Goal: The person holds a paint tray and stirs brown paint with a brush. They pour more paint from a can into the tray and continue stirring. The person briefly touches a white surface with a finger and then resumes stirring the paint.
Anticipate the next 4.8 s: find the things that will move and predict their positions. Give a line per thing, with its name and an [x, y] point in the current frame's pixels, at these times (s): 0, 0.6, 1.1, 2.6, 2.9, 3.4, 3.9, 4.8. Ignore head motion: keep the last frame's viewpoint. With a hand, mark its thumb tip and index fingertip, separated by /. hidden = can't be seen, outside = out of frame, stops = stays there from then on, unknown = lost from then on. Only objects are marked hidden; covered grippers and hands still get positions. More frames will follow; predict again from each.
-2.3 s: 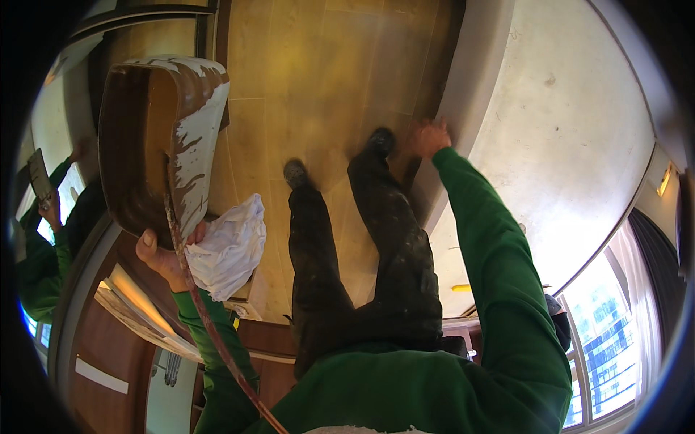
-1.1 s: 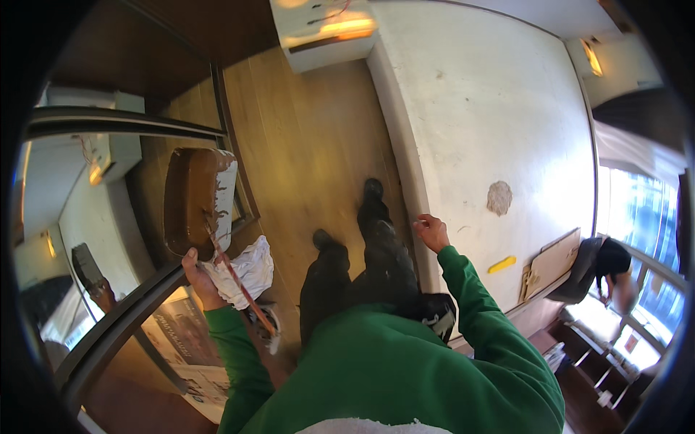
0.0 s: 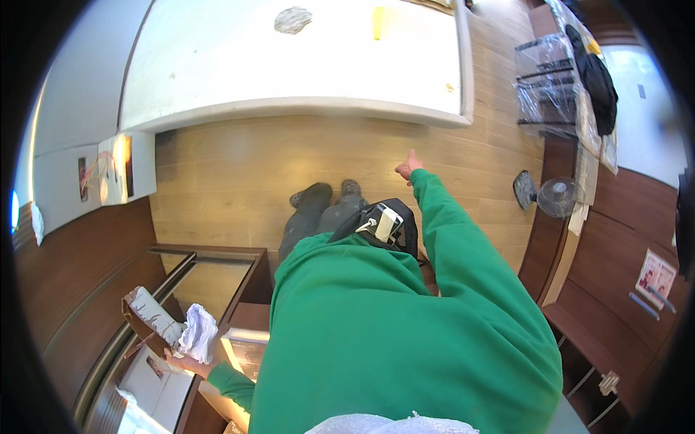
paint tray with brown paint: [150, 320] [153, 309] [160, 314] [168, 319] [171, 312] [162, 312] stops
thin long-handled paintbrush: [139, 345] hidden hidden [158, 335] hidden hidden hidden [132, 315]
crumpled white rag: [198, 333] [201, 322] [210, 324] [224, 325] [240, 331] [234, 340] [235, 334] [214, 318]
left hand: [164, 349]/[164, 342] [163, 339]/[165, 321] [172, 341]/[175, 323] [188, 344]/[187, 331] [195, 344]/[196, 326] [188, 347]/[192, 329] [190, 344]/[196, 331] [183, 335]/[185, 324]
right hand: [396, 168]/[414, 151] [418, 183]/[440, 165] [405, 172]/[423, 148] [166, 349]/[148, 324] [164, 349]/[167, 341] [160, 350]/[167, 342] [158, 342]/[165, 337] [133, 327]/[141, 323]

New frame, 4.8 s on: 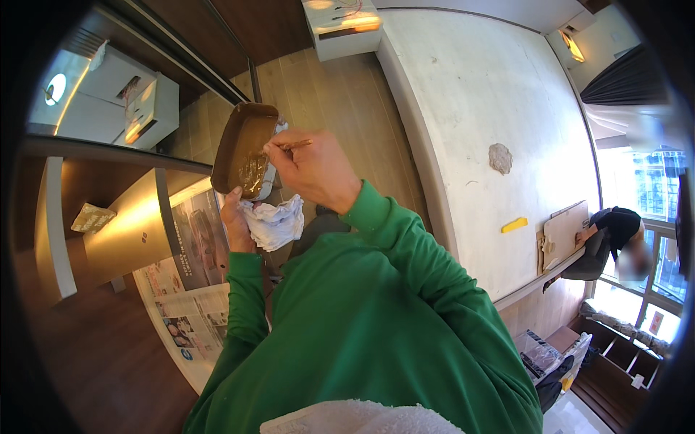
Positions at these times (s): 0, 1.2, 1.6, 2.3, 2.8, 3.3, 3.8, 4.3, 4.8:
paint tray with brown paint: [245, 151] [257, 114] [259, 173] [256, 314] [248, 350] [248, 348] [239, 363] stops
thin long-handled paintbrush: [285, 146] [288, 57] [279, 114] [250, 297] [243, 338] [234, 355] [225, 359] [227, 366] [224, 372]
crumpled white rag: [275, 222] [312, 170] [324, 214] [319, 330] [303, 362] [304, 357] [284, 369] stops
left hand: [234, 186]/[241, 179] [265, 150]/[266, 153] [277, 204]/[273, 203] [281, 339]/[277, 330] [270, 370]/[267, 359] [271, 370]/[267, 362] [256, 384]/[256, 369] stops
right hand: [269, 152]/[274, 159] [284, 68]/[284, 73] [271, 118]/[273, 122] [251, 310]/[253, 306] [243, 351]/[243, 344] [238, 369]/[242, 362] [231, 373]/[227, 360] [237, 376]/[235, 366] [233, 380]/[238, 370]

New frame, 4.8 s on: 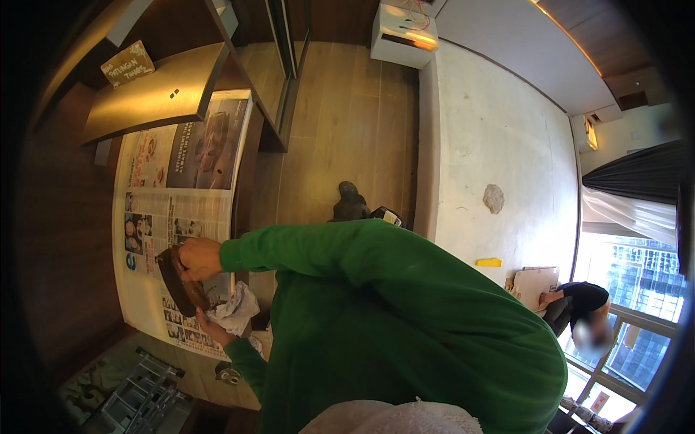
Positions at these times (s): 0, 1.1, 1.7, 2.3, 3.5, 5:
paint tray with brown paint: [185, 280] [179, 286] [182, 287] [184, 282] [166, 273] [206, 340]
thin long-handled paintbrush: [180, 263] [174, 260] hidden hidden [173, 257] [196, 317]
crumpled white rag: [235, 309] [228, 315] [232, 312] [232, 307] [189, 329] [458, 325]
left hand: [197, 310]/[201, 297] [190, 317]/[192, 307] [194, 315]/[196, 306] [201, 311]/[196, 302] [158, 301]/[170, 297] [320, 245]/[367, 247]
right hand: [186, 276]/[197, 268] [194, 280]/[189, 259] [304, 170]/[305, 164] [386, 192]/[388, 193] [396, 321]/[395, 322] [464, 332]/[460, 311]

